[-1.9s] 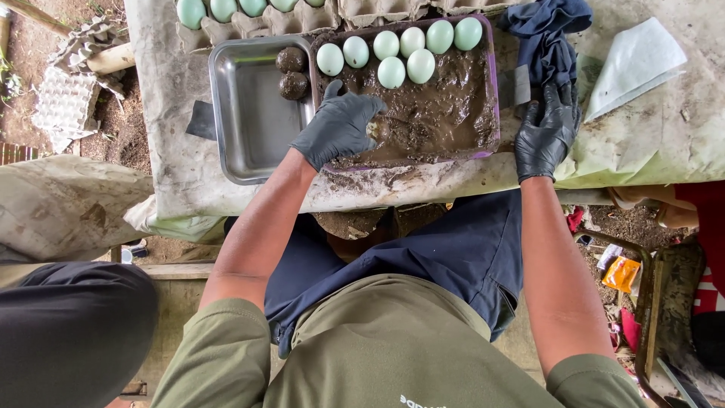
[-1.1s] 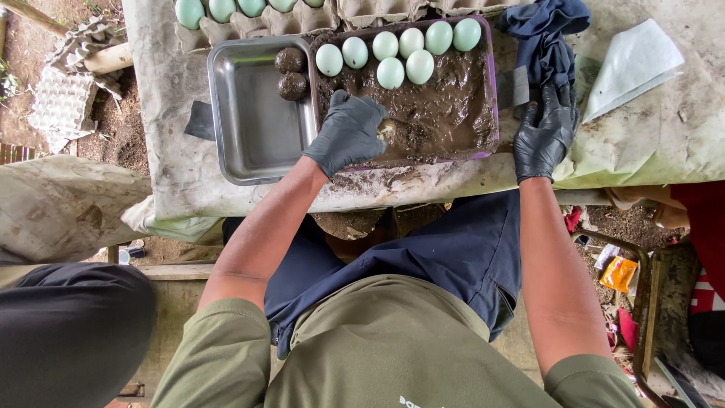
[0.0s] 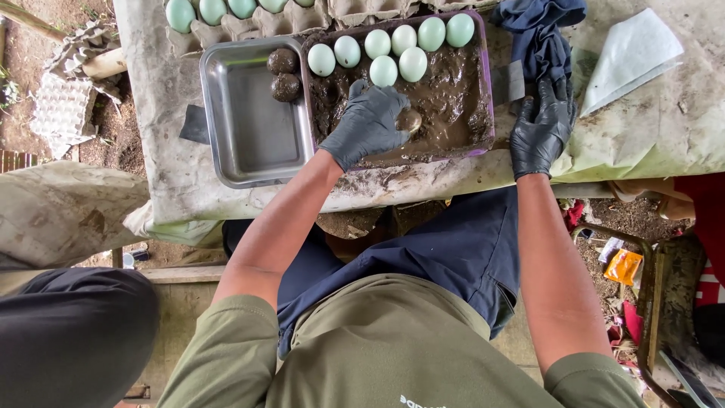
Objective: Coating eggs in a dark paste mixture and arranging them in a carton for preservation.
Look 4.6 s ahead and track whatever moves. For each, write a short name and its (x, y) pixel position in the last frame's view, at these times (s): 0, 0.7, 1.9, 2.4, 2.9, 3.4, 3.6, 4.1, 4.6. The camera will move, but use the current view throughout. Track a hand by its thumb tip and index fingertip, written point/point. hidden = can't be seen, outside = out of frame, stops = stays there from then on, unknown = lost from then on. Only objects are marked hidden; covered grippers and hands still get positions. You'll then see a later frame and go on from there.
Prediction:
left hand: (406, 137)/(400, 107) (393, 134)/(396, 109) (399, 135)/(393, 112) (405, 131)/(396, 108) (397, 129)/(391, 106) (387, 117)/(390, 103) (403, 140)/(398, 101) (416, 126)/(402, 108) (413, 147)/(407, 105)

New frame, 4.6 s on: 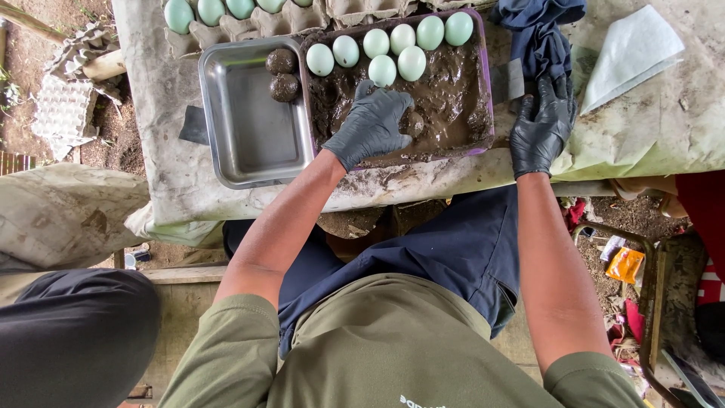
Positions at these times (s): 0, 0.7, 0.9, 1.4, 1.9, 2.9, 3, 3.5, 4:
mud-coated egg: (411, 124) (409, 125) (403, 114) (390, 105) (284, 110) (281, 117) (285, 121) (295, 135) (290, 129)
left hand: (413, 146)/(407, 103) (408, 143)/(391, 114) (411, 138)/(401, 107) (393, 117)/(390, 97) (297, 125)/(280, 102) (292, 129)/(270, 102) (293, 121)/(272, 98) (312, 91)/(297, 74) (301, 130)/(283, 126)

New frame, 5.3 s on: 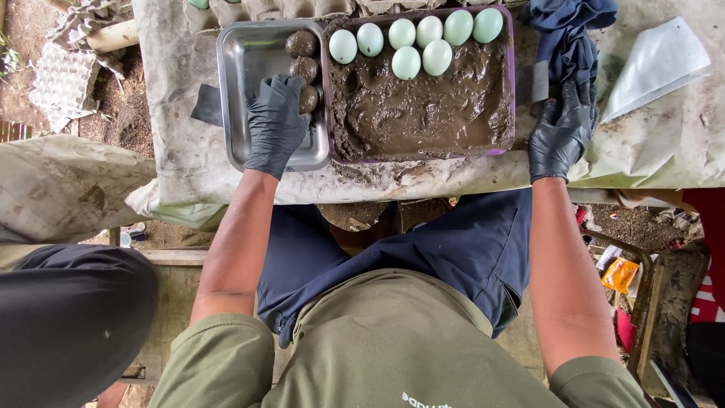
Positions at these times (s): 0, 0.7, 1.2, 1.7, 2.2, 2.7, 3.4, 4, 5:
pale blue-green duck egg: (406, 62) (406, 62) (406, 62) (410, 64) (412, 67) (412, 69) (474, 115) (441, 108) (465, 110)
left hand: (308, 121)/(301, 90) (314, 117)/(302, 89) (358, 90)/(346, 66) (411, 79)/(405, 46) (418, 82)/(404, 57) (413, 81)/(395, 62) (467, 129)/(461, 114) (428, 88)/(422, 101) (446, 128)/(448, 105)

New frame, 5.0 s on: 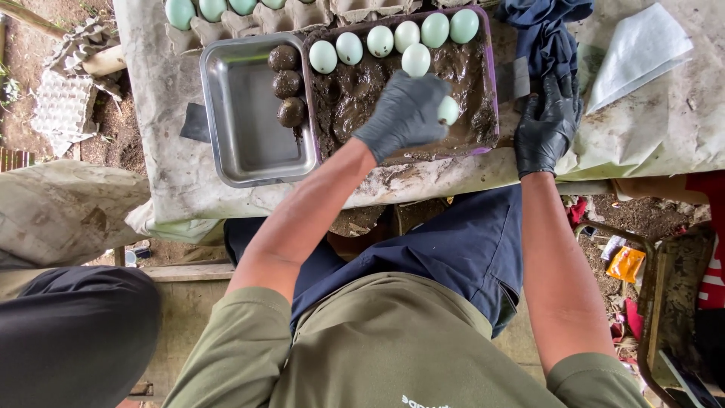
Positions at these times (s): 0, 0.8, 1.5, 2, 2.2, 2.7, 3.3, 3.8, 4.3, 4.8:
pale blue-green duck egg: (446, 110) (401, 101) (389, 102) (385, 106) (389, 114) (380, 126) (397, 118) (411, 112) (450, 114) (434, 117)
left hand: (429, 129)/(430, 105) (405, 118)/(391, 102) (392, 124)/(384, 103) (387, 123)/(381, 101) (397, 129)/(390, 107) (383, 142)/(376, 128) (398, 133)/(395, 106) (411, 126)/(407, 104) (447, 130)/(440, 113) (432, 136)/(430, 113)
right hand: (536, 93)/(545, 75) (540, 94)/(547, 74) (538, 91)/(545, 78) (536, 92)/(544, 78) (538, 88)/(547, 73) (597, 149)/(635, 103) (566, 187)/(663, 158) (610, 252)/(709, 195) (538, 194)/(627, 174) (482, 214)/(516, 192)

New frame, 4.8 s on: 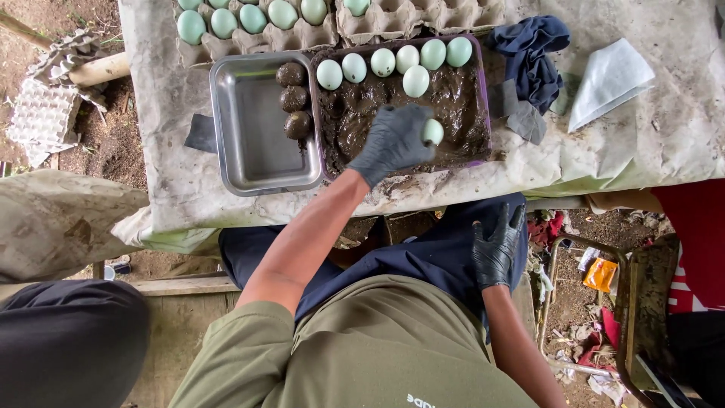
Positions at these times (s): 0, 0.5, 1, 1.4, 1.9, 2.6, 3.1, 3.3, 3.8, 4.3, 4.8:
pale blue-green duck egg: (432, 133) (427, 139) (392, 140) (398, 135) (389, 134) (389, 131) (395, 132) (396, 132) (392, 128) (403, 135) (387, 135)
left hand: (430, 150)/(428, 129) (423, 158)/(421, 135) (392, 158)/(389, 130) (402, 149)/(392, 130) (398, 140)/(393, 110) (390, 141)/(381, 117) (398, 143)/(390, 114) (398, 145)/(392, 108) (396, 138)/(393, 107) (408, 152)/(406, 126) (382, 147)/(380, 117)
right hand: (475, 223)/(505, 203) (473, 220)/(503, 199) (469, 218)/(496, 198) (469, 219)/(493, 201) (469, 219)/(490, 202) (468, 220)/(487, 202) (499, 193)/(500, 178) (512, 133)/(521, 110) (495, 105)/(504, 93) stops

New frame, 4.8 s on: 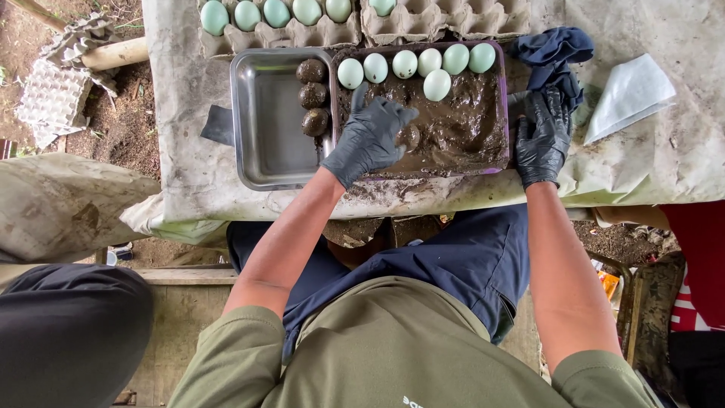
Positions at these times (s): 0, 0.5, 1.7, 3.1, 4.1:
pale blue-green duck egg: (408, 137) (399, 135) (403, 136) (315, 142) (320, 151)
left hand: (403, 148)/(403, 118) (397, 135)/(378, 123) (401, 152)/(394, 129) (323, 157)/(313, 129) (326, 142)/(315, 121)

